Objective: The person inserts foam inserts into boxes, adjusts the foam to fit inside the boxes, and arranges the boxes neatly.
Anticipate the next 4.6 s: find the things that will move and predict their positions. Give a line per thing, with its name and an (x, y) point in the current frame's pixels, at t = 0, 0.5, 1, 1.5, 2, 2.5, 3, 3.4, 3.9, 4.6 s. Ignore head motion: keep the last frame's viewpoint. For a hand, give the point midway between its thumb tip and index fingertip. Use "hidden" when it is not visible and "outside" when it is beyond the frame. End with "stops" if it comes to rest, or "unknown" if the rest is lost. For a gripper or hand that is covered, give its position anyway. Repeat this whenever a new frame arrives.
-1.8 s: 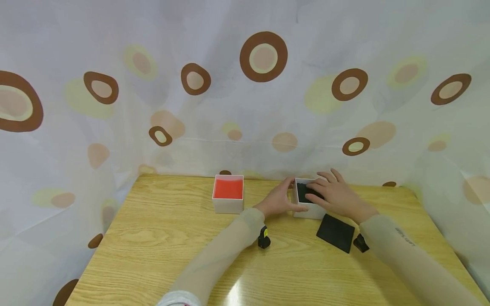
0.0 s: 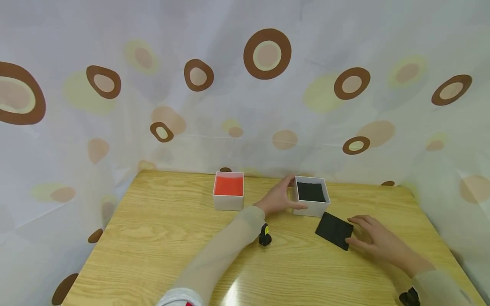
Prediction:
black foam sheet: (335, 230) (334, 232) (334, 231) (337, 230) (339, 233) (340, 230) (341, 229) (347, 226) (351, 202) (320, 190)
right hand: (348, 226) (348, 236) (344, 233) (347, 233) (350, 235) (350, 234) (351, 234) (356, 230) (359, 207) (330, 192)

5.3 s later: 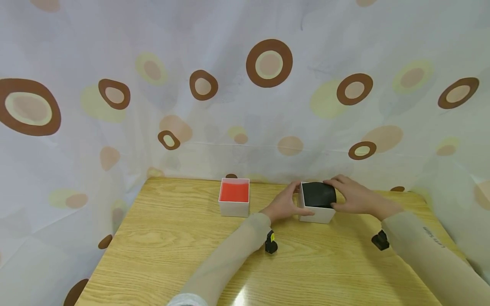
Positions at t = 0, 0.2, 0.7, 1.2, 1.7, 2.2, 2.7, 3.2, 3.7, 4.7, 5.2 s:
right hand: (329, 192) (331, 192) (332, 194) (330, 198) (334, 202) (328, 206) (329, 211) (320, 209) (313, 209) (307, 202) (323, 201)

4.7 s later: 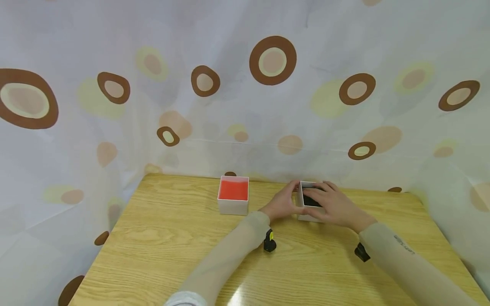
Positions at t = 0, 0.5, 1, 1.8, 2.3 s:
right hand: (306, 201) (323, 200) (332, 200) (321, 195) (325, 194)

